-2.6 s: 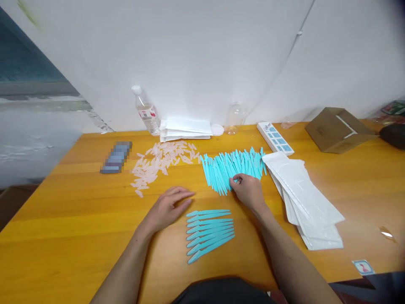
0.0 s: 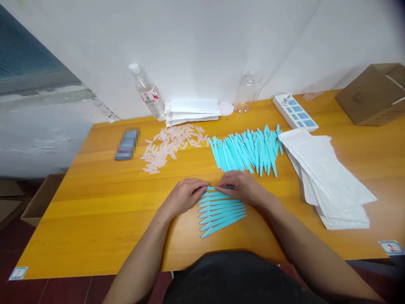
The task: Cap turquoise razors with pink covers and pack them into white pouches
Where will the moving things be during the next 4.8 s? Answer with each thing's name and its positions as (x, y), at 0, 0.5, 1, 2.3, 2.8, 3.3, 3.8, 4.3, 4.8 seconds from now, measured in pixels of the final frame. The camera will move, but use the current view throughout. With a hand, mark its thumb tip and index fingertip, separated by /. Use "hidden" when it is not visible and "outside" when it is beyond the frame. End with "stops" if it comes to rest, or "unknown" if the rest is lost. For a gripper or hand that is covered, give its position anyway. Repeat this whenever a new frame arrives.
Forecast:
turquoise razor: (221, 188) (220, 190) (220, 190) (220, 190) (220, 190) (220, 190) (220, 190) (190, 183) hidden
white pouch: (329, 170) (329, 170) (329, 170) hidden (243, 189) (244, 187) (256, 190) (255, 193) (250, 196)
pink razor cover: (206, 187) (204, 191) (204, 191) (204, 191) (204, 191) (204, 191) (204, 191) (170, 189) hidden
left hand: (207, 188)/(212, 186) (208, 199)/(214, 190) (209, 211)/(214, 185) (206, 195)/(215, 186) (222, 186)/(224, 174) (232, 187)/(227, 191) (199, 197)/(201, 190) (168, 195)/(167, 195) (200, 192)/(202, 188)
right hand: (218, 187)/(218, 191) (226, 178)/(224, 180) (227, 178)/(224, 178) unknown

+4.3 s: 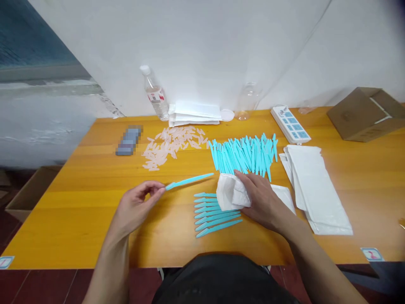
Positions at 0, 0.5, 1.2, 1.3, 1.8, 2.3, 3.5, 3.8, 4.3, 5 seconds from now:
turquoise razor: (213, 195) (213, 195) (206, 190) (214, 193) hidden hidden hidden hidden hidden hidden
turquoise razor: (213, 200) (213, 200) (213, 200) (211, 200) (201, 199) (213, 193) hidden hidden hidden hidden
turquoise razor: (215, 204) (215, 204) (215, 204) (215, 204) (215, 204) hidden hidden (202, 206) hidden hidden
turquoise razor: (216, 209) (216, 209) (216, 209) (216, 209) (216, 209) (216, 209) (216, 209) (216, 209) (216, 209) (217, 188)
white pouch: (250, 194) (245, 196) (240, 194) (240, 194) (242, 196) (240, 196) (242, 199) (242, 197) stops
left hand: (167, 191)/(166, 191) (198, 190)/(200, 187) (183, 192)/(185, 189) (205, 195)/(210, 191) (193, 199)/(195, 199) (197, 198)/(204, 193) (199, 201)/(203, 195) (194, 207)/(195, 209) (193, 208)/(195, 202) (200, 195)/(206, 189)
right hand: (244, 201)/(235, 173) (238, 203)/(226, 172) (233, 202)/(221, 171) (232, 203)/(220, 171) (235, 203)/(224, 171) (234, 204)/(223, 171) (235, 207)/(224, 172) (235, 206)/(224, 172) (236, 205)/(227, 171) (233, 205)/(223, 170)

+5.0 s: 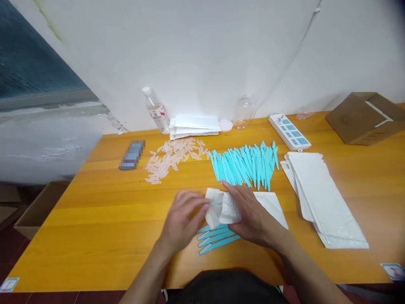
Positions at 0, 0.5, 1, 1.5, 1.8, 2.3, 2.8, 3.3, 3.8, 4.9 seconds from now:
turquoise razor: (209, 228) (207, 224) (179, 200) hidden hidden hidden hidden hidden hidden hidden
turquoise razor: (219, 232) (219, 232) (219, 232) (219, 232) (216, 234) (203, 223) (218, 205) hidden hidden hidden
turquoise razor: (220, 238) (220, 238) (220, 238) (220, 238) (220, 238) (220, 238) (220, 238) (181, 207) hidden hidden
white pouch: (244, 209) (243, 210) (244, 208) (244, 211) (246, 209) (246, 207) (244, 212) (243, 211) (243, 216) (218, 206)
left hand: (201, 210)/(206, 204) (197, 226)/(201, 224) (153, 210)/(154, 207) (201, 221)/(204, 211) (205, 241)/(204, 235) (178, 226)/(180, 227) (205, 212)/(212, 203) (160, 219)/(161, 218) (200, 231)/(203, 222) (225, 218)/(193, 173)
right hand: (235, 219)/(223, 183) (238, 221)/(229, 182) (235, 218)/(227, 183) (240, 222)/(225, 185) (242, 219)/(230, 184) (241, 217)/(229, 183) (238, 220)/(227, 185) (237, 220)/(225, 185) (237, 225)/(223, 189) (207, 227)/(232, 170)

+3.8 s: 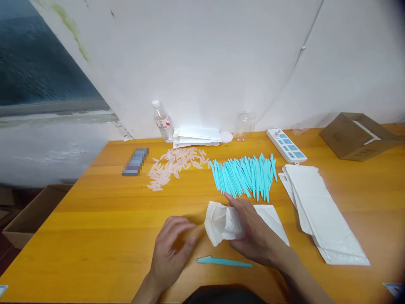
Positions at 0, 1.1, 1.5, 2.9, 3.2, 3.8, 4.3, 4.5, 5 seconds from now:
white pouch: (243, 224) (219, 210) (194, 133) (199, 133) stops
pink razor cover: hidden hidden hidden hidden hidden hidden (192, 181) (199, 195) (197, 197)
left hand: (201, 237)/(204, 229) (227, 223)/(197, 178) (185, 123)/(168, 109) (217, 184)/(217, 188) (219, 183)/(217, 188) (200, 192)/(200, 193) (191, 183)/(193, 182) (196, 194)/(198, 191) (195, 197)/(197, 195)
right hand: (237, 234)/(224, 196) (209, 232)/(234, 177) (232, 208)/(249, 184) (233, 200)/(229, 202) (227, 190)/(224, 193) (221, 188)/(214, 194) (222, 201)/(219, 204) (225, 205)/(220, 205) (228, 202)/(222, 200)

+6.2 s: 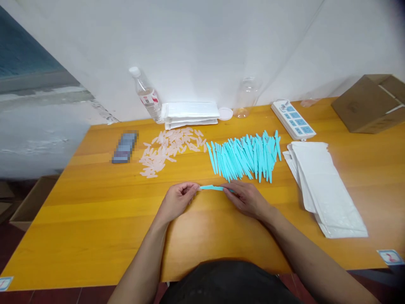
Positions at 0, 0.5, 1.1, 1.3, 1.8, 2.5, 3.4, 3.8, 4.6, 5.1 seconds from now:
turquoise razor: (219, 188) (220, 189) (216, 203) (219, 204) (224, 210) stops
pink razor cover: (197, 187) (197, 187) (204, 204) (204, 206) (205, 213) stops
turquoise razor: hidden hidden hidden hidden hidden (240, 167) (217, 179) (219, 181) (221, 204) (220, 206)
pink razor cover: hidden hidden hidden hidden hidden (179, 162) (199, 181) (204, 182) (204, 205) (202, 208)
left hand: (198, 186)/(198, 191) (195, 185)/(196, 190) (202, 204)/(204, 204) (200, 203)/(203, 199) (174, 167)/(178, 164) (178, 163)/(179, 164) (197, 182)/(199, 181) (201, 183)/(202, 182) (211, 212)/(215, 207) (156, 173)/(155, 170)
right hand: (226, 192)/(220, 190) (227, 191)/(221, 191) (217, 203)/(215, 203) (224, 186)/(223, 188) (233, 160)/(235, 160) (232, 162)/(234, 165) (224, 177)/(223, 181) (223, 179)/(223, 183) (236, 164)/(238, 164) (238, 160)/(241, 163)

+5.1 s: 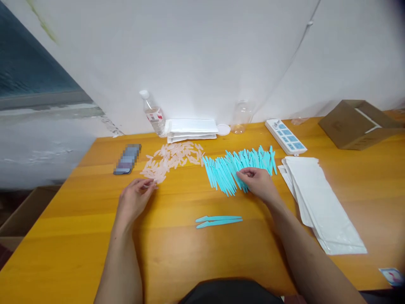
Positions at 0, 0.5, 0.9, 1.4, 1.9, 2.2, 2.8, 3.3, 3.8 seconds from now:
turquoise razor: (244, 177) (219, 188) (217, 191) (218, 192) (219, 207) (221, 214) stops
pink razor cover: (154, 183) (171, 186) (197, 190) (202, 194) (206, 208) (205, 210) (203, 215) stops
turquoise razor: hidden hidden hidden hidden hidden hidden hidden (231, 169) (234, 180)
pink razor cover: hidden hidden hidden hidden hidden hidden hidden (155, 183) (167, 180)
left hand: (157, 185)/(156, 182) (172, 189)/(173, 189) (194, 192)/(195, 194) (193, 193)/(195, 195) (205, 207)/(209, 207) (214, 220)/(218, 211) (194, 200)/(199, 187) (154, 186)/(156, 184) (168, 183)/(168, 183)
right hand: (236, 173)/(239, 176) (227, 189)/(227, 194) (226, 190)/(229, 198) (226, 192)/(229, 199) (225, 206)/(229, 212) (228, 203)/(232, 211) (234, 179)/(234, 180) (236, 174)/(235, 175) (235, 180)/(231, 180)

